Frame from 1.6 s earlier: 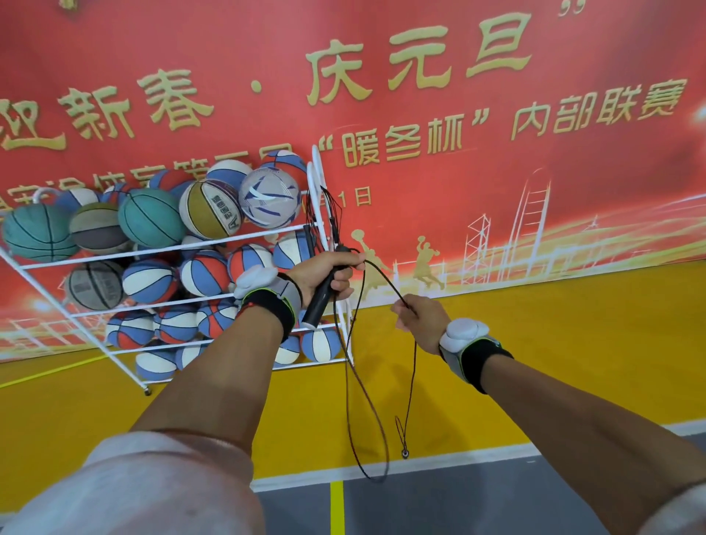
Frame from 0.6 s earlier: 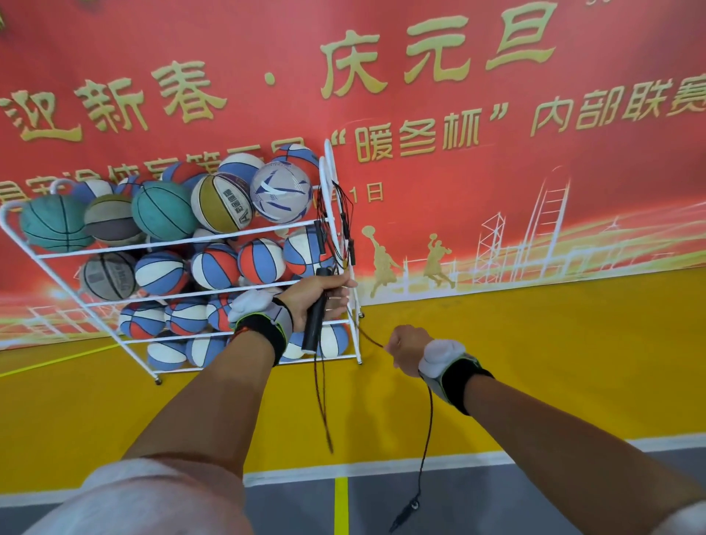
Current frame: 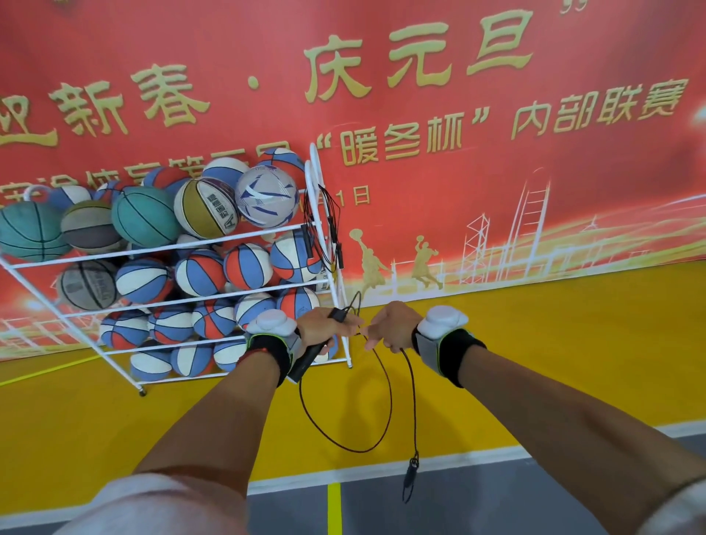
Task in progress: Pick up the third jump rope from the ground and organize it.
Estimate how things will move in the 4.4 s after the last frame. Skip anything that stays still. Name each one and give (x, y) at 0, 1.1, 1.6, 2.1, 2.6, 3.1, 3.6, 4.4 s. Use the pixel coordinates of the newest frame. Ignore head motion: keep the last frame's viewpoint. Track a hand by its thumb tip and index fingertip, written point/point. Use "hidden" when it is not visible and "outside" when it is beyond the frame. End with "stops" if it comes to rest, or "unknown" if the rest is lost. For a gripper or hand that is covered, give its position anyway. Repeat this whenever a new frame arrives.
black jump rope: (364, 386) (330, 345) (317, 369) (346, 361) (323, 335) (303, 373) (327, 385) (327, 353)
left hand: (355, 330)/(360, 326) (280, 274)/(278, 286) (326, 310)/(327, 315) (347, 294)/(350, 297) (292, 268)/(298, 264) (314, 307)/(323, 314) (344, 324)/(334, 337) (327, 294)/(305, 311)
right hand: (367, 331)/(371, 332) (372, 339)/(374, 325) (349, 323)/(343, 298) (361, 325)/(358, 295) (378, 346)/(376, 353) (338, 311)/(333, 318) (336, 325)/(330, 330) (334, 361)/(342, 349)

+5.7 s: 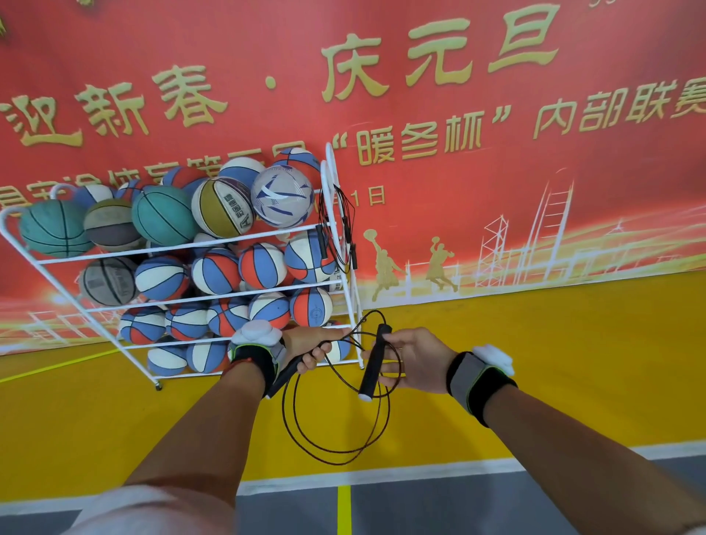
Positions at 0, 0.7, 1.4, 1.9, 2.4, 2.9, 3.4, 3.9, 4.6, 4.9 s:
black jump rope: (336, 392) (338, 380) (351, 372) (368, 376) (345, 343) (351, 381) (351, 379) (332, 404) (343, 367) (339, 379)
left hand: (350, 329)/(322, 348) (339, 331)/(322, 351) (338, 305)/(340, 320) (360, 304)/(351, 316) (356, 294)/(352, 309) (339, 290)/(350, 300) (340, 305)/(349, 313) (330, 322)/(332, 324) (350, 315)/(365, 326) (354, 301)/(366, 321)
right hand: (381, 335)/(374, 346) (388, 319)/(389, 307) (452, 410)/(452, 406) (433, 419)/(438, 415) (353, 340)/(344, 328) (333, 342)/(321, 342) (342, 342)/(346, 353) (336, 412)/(338, 427) (381, 382)/(378, 380) (359, 357)/(378, 324)

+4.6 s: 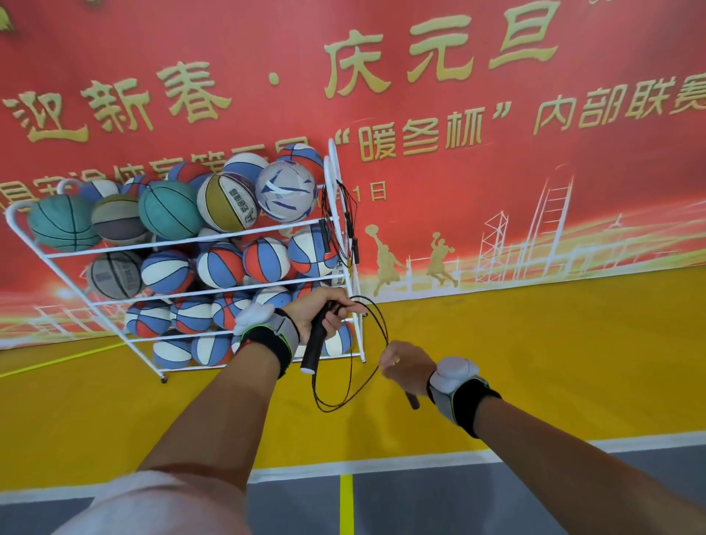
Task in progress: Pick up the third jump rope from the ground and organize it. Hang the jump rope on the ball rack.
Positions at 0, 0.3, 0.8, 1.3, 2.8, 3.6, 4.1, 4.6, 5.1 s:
black jump rope: (347, 353) (343, 363) (328, 366) (293, 362) (330, 232) (338, 191) (337, 199) (338, 205) (336, 207)
left hand: (354, 303)/(368, 313) (358, 289)/(370, 308) (330, 286)/(333, 308) (283, 290)/(294, 302) (329, 197)/(330, 203) (312, 158)/(317, 160) (320, 167)/(323, 164) (319, 176)/(319, 181) (321, 174)/(322, 176)
right hand: (384, 367)/(380, 366) (363, 343)/(380, 312) (347, 327)/(356, 307) (342, 295)/(334, 302) (334, 194)/(332, 205) (342, 161)/(343, 168) (340, 169)/(339, 173) (342, 179)/(342, 182) (340, 185)/(348, 182)

